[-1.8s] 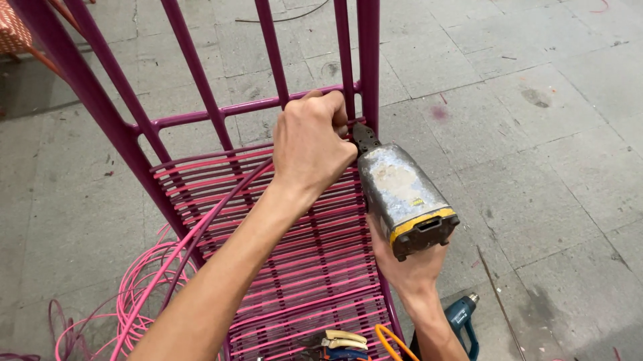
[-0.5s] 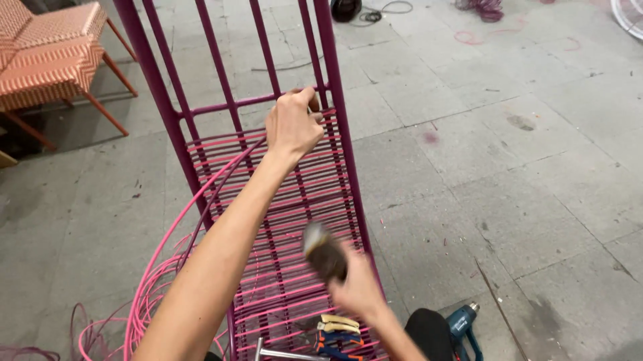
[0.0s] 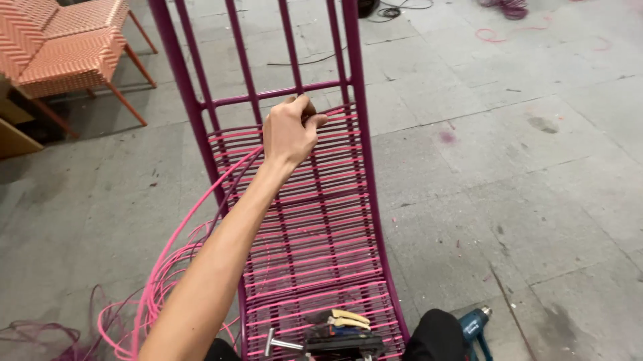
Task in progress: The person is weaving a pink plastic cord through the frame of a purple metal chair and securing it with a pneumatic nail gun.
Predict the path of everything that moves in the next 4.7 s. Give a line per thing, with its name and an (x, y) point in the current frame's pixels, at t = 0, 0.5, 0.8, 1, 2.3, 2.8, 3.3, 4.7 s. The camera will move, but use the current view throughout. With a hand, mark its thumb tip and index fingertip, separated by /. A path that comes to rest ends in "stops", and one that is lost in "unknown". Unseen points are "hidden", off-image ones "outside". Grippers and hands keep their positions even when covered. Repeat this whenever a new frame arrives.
grey and yellow pneumatic nail gun: (337, 303) (337, 351) (344, 349) (344, 349) (344, 349) (344, 349) (344, 349) hidden
pink and purple plastic cords: (221, 183) (214, 188) (222, 192) (228, 194) (145, 134) (174, 130) (206, 124) (198, 142)
left hand: (323, 116)/(309, 118) (316, 114)/(307, 105) (329, 117)/(318, 104) (315, 122)/(320, 109) unknown

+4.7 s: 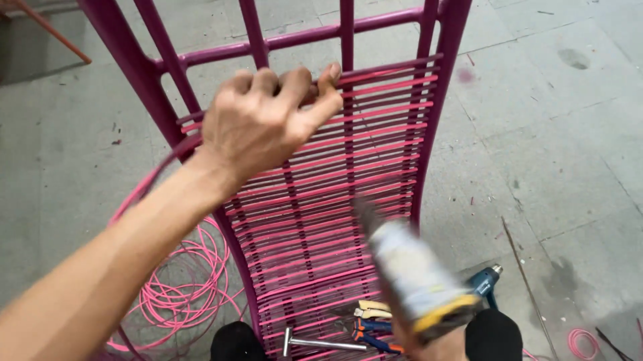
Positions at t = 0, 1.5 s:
pink and purple plastic cords: (161, 170) (173, 157)
left hand: (324, 89)/(322, 78) (316, 99)/(325, 83)

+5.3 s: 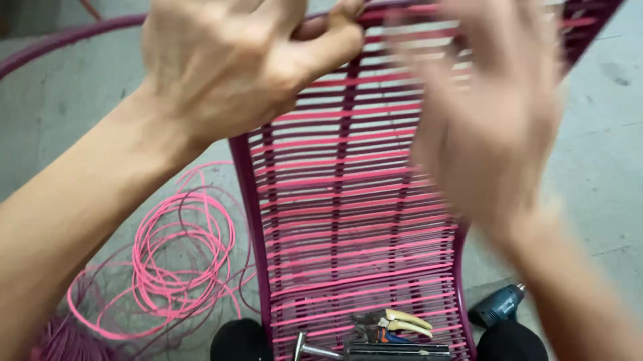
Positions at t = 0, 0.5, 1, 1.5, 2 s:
grey and yellow pneumatic nail gun: (397, 353) (401, 311) (406, 264) (412, 209) (410, 188)
pink and purple plastic cords: (75, 36) (51, 58) (19, 101) (16, 117) (25, 109)
left hand: (308, 30)/(332, 36) (311, 23)/(320, 40) (309, 58)/(317, 51) (305, 67)/(322, 49) (302, 61)/(322, 46)

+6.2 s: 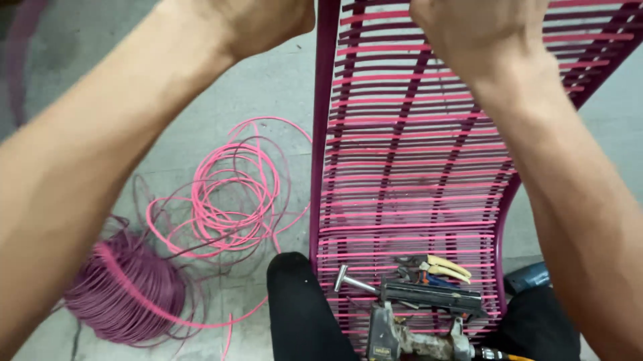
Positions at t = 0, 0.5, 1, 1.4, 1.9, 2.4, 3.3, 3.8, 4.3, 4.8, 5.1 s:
grey and yellow pneumatic nail gun: (417, 323) (414, 320) (402, 303) (427, 137) (383, 126) (369, 115) (335, 262) (356, 328) (370, 354) stops
yellow-handled cutting shears: (436, 267) (436, 267) (436, 267) (436, 267) (436, 267) (436, 267) (436, 267) (436, 267) (420, 282) (423, 282) (433, 260)
pink and purple plastic cords: hidden (76, 34) (81, 35) (141, 82) (136, 78) (141, 64) (131, 113) (147, 114) (141, 139) (139, 133) (112, 167)

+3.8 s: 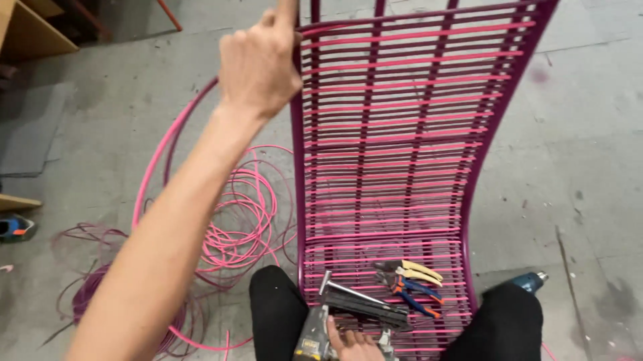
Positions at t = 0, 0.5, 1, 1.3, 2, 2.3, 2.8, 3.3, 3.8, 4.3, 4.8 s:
grey and yellow pneumatic nail gun: (347, 326) (355, 341) (355, 341) (355, 341) (355, 341) (355, 341) (355, 341) (355, 341) (355, 341) (355, 341) hidden
yellow-handled cutting shears: (410, 271) (402, 278) (405, 278) (407, 250) (319, 119) (317, 113) (314, 111) (323, 107) (370, 250) (402, 278) (405, 277)
pink and purple plastic cords: (181, 120) (175, 138) (176, 132) (158, 151) (134, 177) (166, 134) (177, 133) (190, 135) (202, 132) (225, 177) (234, 157)
left hand: (295, 57)/(289, 3) (298, 51)/(298, 14) (261, 57)/(270, 36) (241, 73)/(229, 70) (200, 84)/(188, 80) (274, 54)/(268, 46) (275, 65)/(270, 53) (276, 67)/(273, 56) (293, 37)/(281, 49) (305, 24)/(299, 56) (315, 27)/(293, 63)
right hand: (344, 345)/(333, 320) (412, 297)/(413, 271) (412, 283)/(410, 264) (399, 264)/(399, 248) (297, 117)/(300, 122) (295, 107)/(299, 119) (293, 108)/(305, 125) (284, 110)/(304, 132) (357, 254)/(372, 250) (396, 291)/(405, 271) (396, 290)/(403, 266)

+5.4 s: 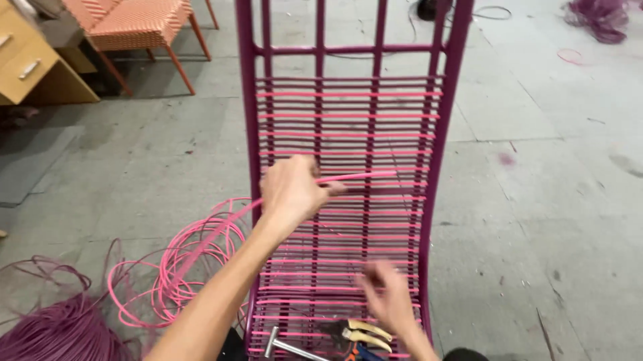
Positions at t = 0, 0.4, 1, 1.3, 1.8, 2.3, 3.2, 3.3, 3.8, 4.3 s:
pink and purple plastic cords: (241, 213) (407, 144) (405, 144) (405, 138) (393, 134) (404, 91) (300, 118) (304, 122) (308, 129) (287, 166)
left hand: (338, 185)/(311, 180) (402, 128)/(386, 159) (392, 136)/(387, 161) (398, 149)/(389, 153) (381, 137)/(380, 132) (374, 104)/(392, 93) (401, 72)/(404, 64) (403, 78)/(408, 64) (396, 120)/(429, 109) (395, 174)/(398, 162)
right hand: (358, 280)/(365, 270) (406, 151)/(407, 135) (437, 125)/(422, 134) (416, 128)/(405, 131) (429, 126)/(425, 134) (453, 86)/(453, 88) (463, 57)/(458, 65) (468, 58)/(467, 65) (467, 120)/(455, 126) (432, 174)/(431, 175)

